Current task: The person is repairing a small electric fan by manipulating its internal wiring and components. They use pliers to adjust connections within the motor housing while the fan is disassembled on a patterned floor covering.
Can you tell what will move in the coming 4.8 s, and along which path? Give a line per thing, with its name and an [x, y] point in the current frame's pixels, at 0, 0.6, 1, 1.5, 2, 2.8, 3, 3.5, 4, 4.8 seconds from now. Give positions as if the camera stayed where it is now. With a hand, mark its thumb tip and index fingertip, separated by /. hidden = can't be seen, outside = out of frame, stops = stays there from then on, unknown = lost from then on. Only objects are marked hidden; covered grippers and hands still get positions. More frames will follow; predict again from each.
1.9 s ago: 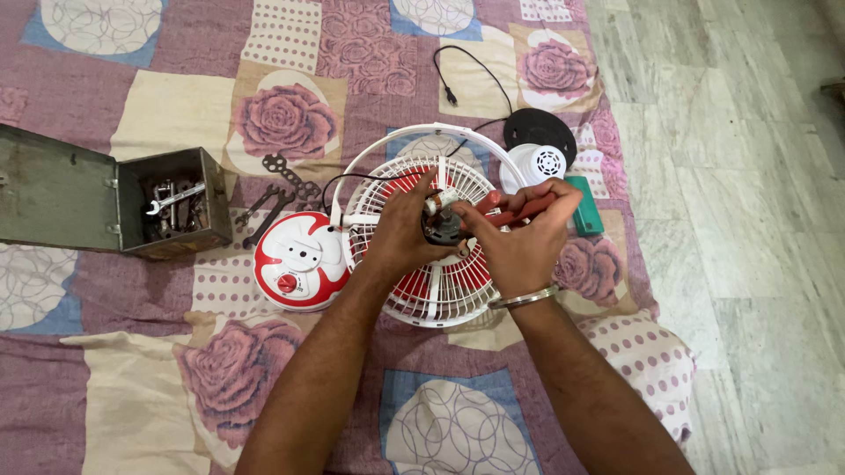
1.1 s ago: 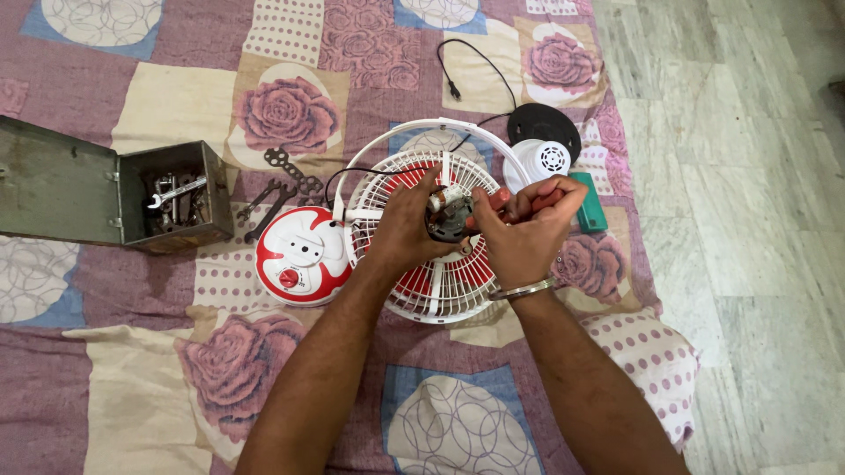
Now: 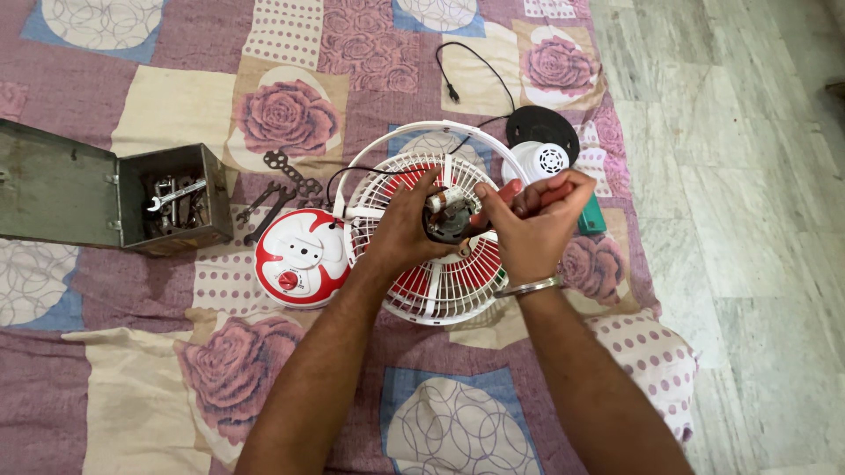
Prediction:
red-handled pliers: [506, 210] [502, 210] [494, 212] stops
left hand: [460, 251]/[436, 164] [461, 251]/[437, 164] [461, 252]/[438, 167] [455, 254]/[465, 210] [470, 215]/[463, 197] [471, 211]/[474, 177] [477, 211]/[486, 178] [479, 211]/[488, 180] [476, 208]/[478, 191] [468, 244]/[430, 162]
right hand: [483, 180]/[550, 179] [483, 182]/[539, 187] [541, 182]/[544, 182] [515, 193]/[538, 192] [517, 195]/[539, 193] [510, 189]/[501, 199] [518, 192]/[499, 204] [526, 200]/[503, 213] [498, 220]/[502, 143] [484, 196]/[485, 179]

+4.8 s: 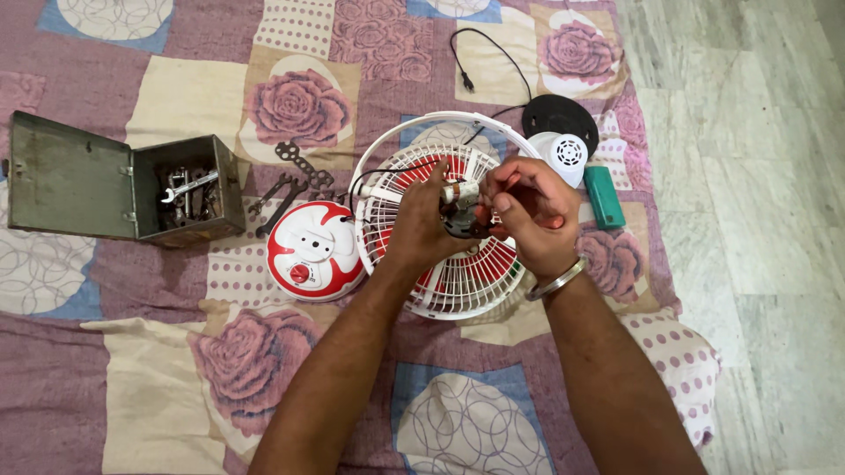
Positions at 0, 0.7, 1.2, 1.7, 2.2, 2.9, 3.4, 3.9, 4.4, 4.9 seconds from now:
right hand: [499, 196]/[500, 178] [498, 197]/[499, 159] [527, 167]/[530, 157] [499, 199]/[493, 181] [516, 180]/[532, 157] [495, 192]/[499, 157] [522, 186]/[537, 184] [519, 203]/[504, 163] [524, 217]/[513, 168] [503, 185]/[523, 151]

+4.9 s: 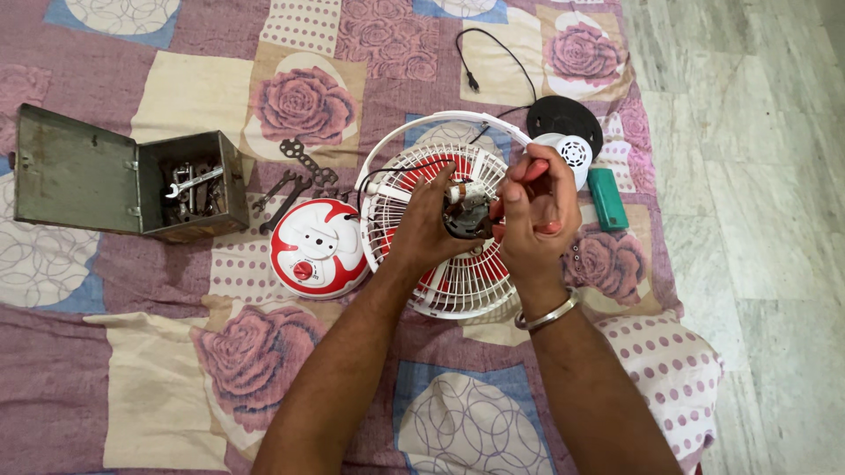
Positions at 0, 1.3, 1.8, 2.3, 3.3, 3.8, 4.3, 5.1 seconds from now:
right hand: [512, 184]/[532, 150] [542, 182]/[544, 202] [526, 186]/[502, 178] [531, 204]/[518, 168] [543, 209]/[510, 193] [563, 198]/[529, 190] [574, 190]/[538, 192] [569, 207]/[538, 229]

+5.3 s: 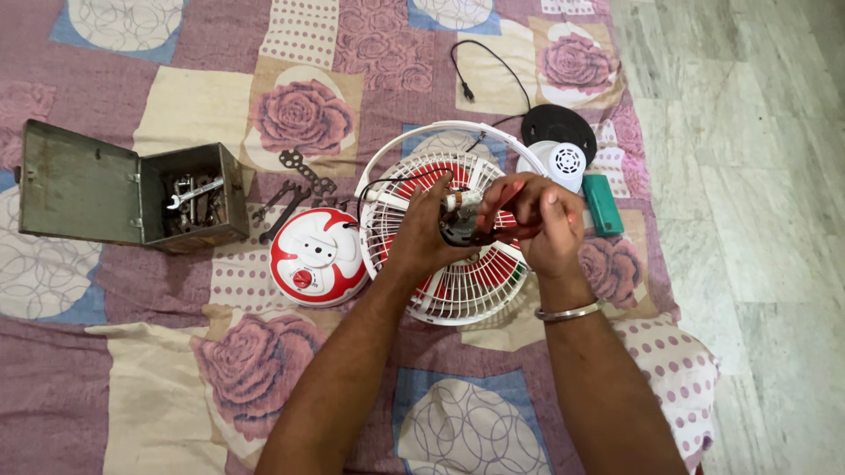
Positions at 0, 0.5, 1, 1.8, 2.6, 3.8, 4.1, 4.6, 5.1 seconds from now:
red-handled pliers: [511, 218] [513, 233] [515, 232] [510, 226] [512, 232] [508, 236] [514, 234] [514, 234] [511, 226]
right hand: [555, 190]/[523, 215] [542, 228]/[514, 201] [549, 228]/[518, 197] [547, 216]/[499, 218] [549, 225]/[506, 205] [546, 238]/[511, 208] [553, 248]/[518, 204] [549, 234]/[511, 213] [550, 210]/[519, 220]

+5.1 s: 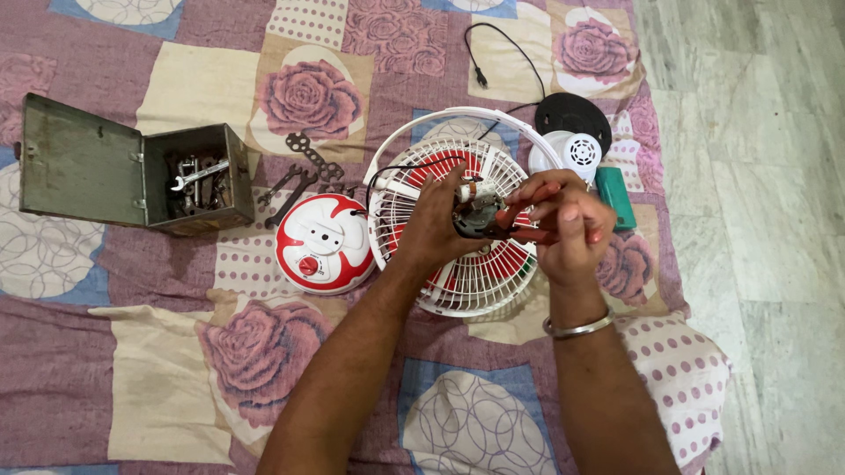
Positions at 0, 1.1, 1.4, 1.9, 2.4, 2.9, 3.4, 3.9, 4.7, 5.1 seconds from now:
red-handled pliers: [528, 220] [531, 226] [531, 225] [530, 210] [667, 223] [670, 249] [663, 250] [664, 250] [657, 248] [657, 248]
left hand: [489, 247]/[461, 164] [488, 246]/[456, 161] [486, 247]/[457, 164] [487, 246]/[457, 165] [492, 237]/[473, 170] [488, 233]/[468, 171] [492, 228]/[473, 174] [492, 230]/[470, 177] [494, 237]/[491, 225] [499, 231]/[491, 223]
right hand: [571, 206]/[536, 214] [593, 238]/[554, 200] [586, 223]/[536, 200] [556, 183]/[518, 210] [800, 222]/[729, 216] [784, 246]/[728, 235] [770, 242]/[714, 234] [766, 238]/[709, 232] [750, 233]/[700, 229] [750, 231]/[699, 229]

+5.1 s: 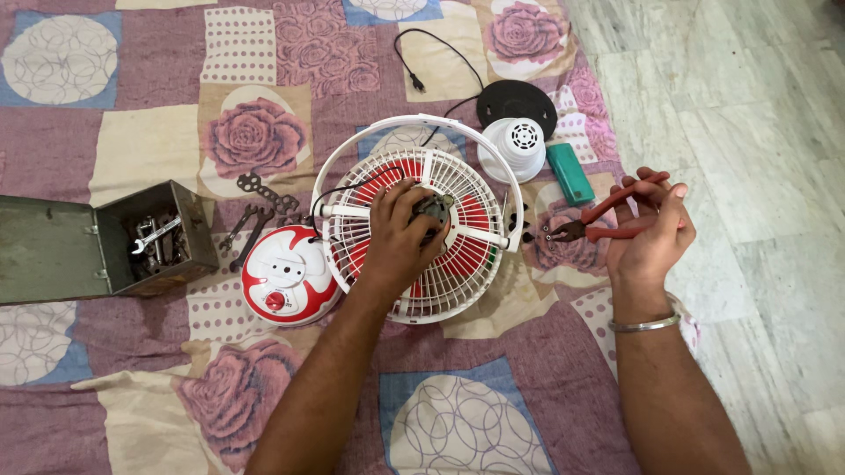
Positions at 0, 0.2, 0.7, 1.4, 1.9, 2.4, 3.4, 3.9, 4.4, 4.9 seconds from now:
left hand: [446, 233]/[435, 227] [446, 231]/[435, 225] [443, 230]/[437, 226] [446, 228]/[434, 226] [442, 237]/[438, 225] [447, 228]/[435, 226] [446, 225]/[441, 199] [442, 239]/[442, 217] [444, 234]/[438, 222] [445, 232]/[435, 215]

